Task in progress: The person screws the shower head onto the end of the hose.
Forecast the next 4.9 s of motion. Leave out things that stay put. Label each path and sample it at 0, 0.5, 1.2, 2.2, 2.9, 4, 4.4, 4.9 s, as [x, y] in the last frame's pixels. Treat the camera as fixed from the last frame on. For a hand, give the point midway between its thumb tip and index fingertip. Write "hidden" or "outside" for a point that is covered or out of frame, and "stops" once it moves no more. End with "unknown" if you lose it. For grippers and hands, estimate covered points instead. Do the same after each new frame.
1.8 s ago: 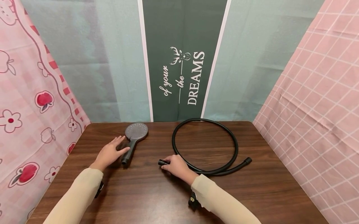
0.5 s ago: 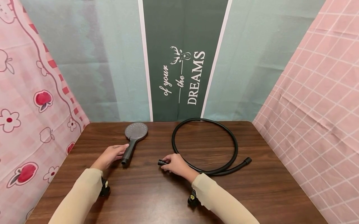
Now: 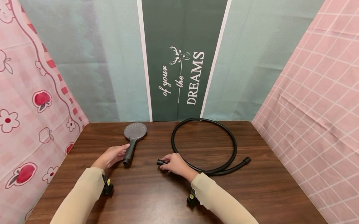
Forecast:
silver-gray handheld shower head: [134, 139] [134, 139] [134, 139] [135, 139] [134, 139] [124, 128] [121, 126] [117, 127]
left hand: [130, 148] [133, 149] [136, 150] [138, 149] [139, 150] [134, 140] [133, 136] [132, 136]
right hand: [163, 167] [162, 168] [163, 169] [161, 167] [161, 164] [159, 161] [158, 160] [155, 158]

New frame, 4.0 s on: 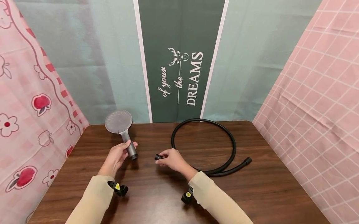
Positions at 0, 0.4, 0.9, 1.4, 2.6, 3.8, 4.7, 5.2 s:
silver-gray handheld shower head: [123, 130] [120, 128] [115, 129] [115, 130] [117, 129] stops
right hand: [159, 162] [157, 161] [154, 160] [153, 157] stops

